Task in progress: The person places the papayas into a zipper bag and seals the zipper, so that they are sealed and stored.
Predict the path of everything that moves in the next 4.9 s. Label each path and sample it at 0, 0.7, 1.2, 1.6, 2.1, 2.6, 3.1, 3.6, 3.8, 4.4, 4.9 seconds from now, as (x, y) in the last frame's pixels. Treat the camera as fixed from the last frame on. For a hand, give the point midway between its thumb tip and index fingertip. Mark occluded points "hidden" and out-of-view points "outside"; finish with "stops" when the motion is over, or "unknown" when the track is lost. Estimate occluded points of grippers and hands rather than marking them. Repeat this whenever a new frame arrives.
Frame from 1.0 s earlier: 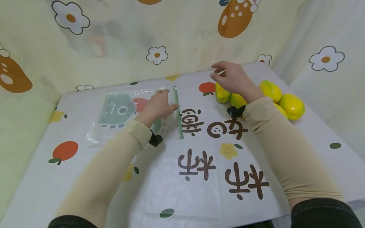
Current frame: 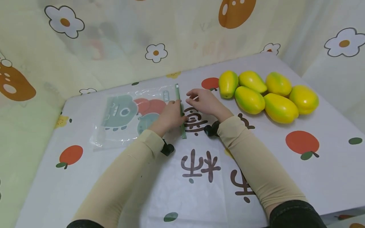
left hand: (190, 109) (186, 111) (186, 115) (185, 119) (182, 123) (178, 119) (180, 123) (182, 127) (182, 127) (179, 131) (180, 131)
right hand: (192, 99) (189, 108) (186, 116) stops

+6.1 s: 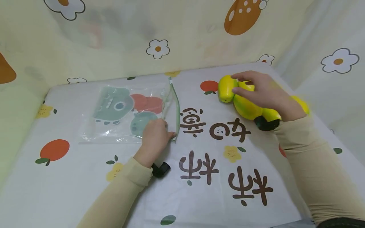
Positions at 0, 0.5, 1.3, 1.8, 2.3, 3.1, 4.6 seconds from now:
yellow-green papaya: (299, 106) (299, 106) (296, 110) (306, 101) (287, 75) (217, 86) (179, 100)
right hand: (236, 84) (311, 76) (299, 103) (311, 94) (293, 74) (224, 85) (189, 98)

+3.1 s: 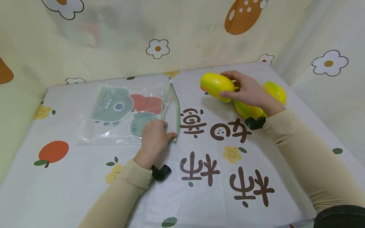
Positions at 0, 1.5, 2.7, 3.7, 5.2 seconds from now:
yellow-green papaya: (218, 86) (179, 100) (169, 100) (164, 99) (154, 97)
left hand: (178, 134) (177, 128) (177, 124) (177, 121) (177, 126)
right hand: (224, 85) (189, 98) (182, 99) (178, 99) (267, 77)

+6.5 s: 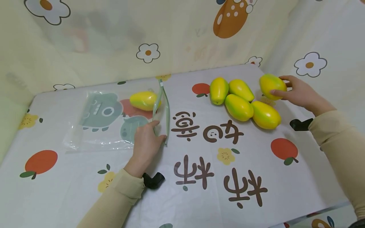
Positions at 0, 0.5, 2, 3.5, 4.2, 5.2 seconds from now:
clear zipper bag with dinosaur print: (120, 117) (120, 118) (119, 116) (121, 117) (120, 118) (117, 127)
yellow-green papaya: (273, 87) (253, 74) (175, 106) (162, 101) (155, 101) (144, 104)
right hand: (279, 84) (261, 75) (185, 105) (175, 101) (171, 102) (173, 107)

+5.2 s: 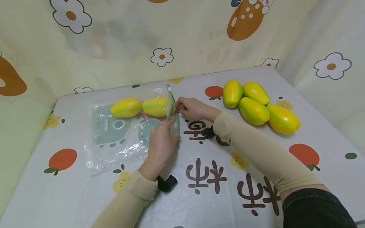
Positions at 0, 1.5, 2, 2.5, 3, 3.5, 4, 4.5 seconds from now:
clear zipper bag with dinosaur print: (132, 129) (139, 121) (140, 122) (139, 122) (139, 122) (139, 120) stops
yellow-green papaya: (157, 106) (167, 109) stops
yellow-green papaya: (283, 119) (283, 119) (283, 120) (292, 114) (279, 93) (221, 102) (197, 118) (190, 120)
right hand: (185, 110) (290, 103) (288, 116) (300, 111) (289, 94) (232, 101) (207, 115) (199, 117)

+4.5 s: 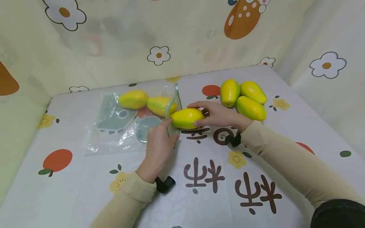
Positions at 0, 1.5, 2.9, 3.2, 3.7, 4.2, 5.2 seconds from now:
yellow-green papaya: (187, 118) (182, 118) (162, 116) (155, 115) stops
left hand: (182, 127) (176, 128) (178, 123) (179, 121) (178, 120) (175, 122) (172, 120)
right hand: (196, 116) (192, 117) (177, 116) (176, 114) (183, 110) (241, 84) (251, 86)

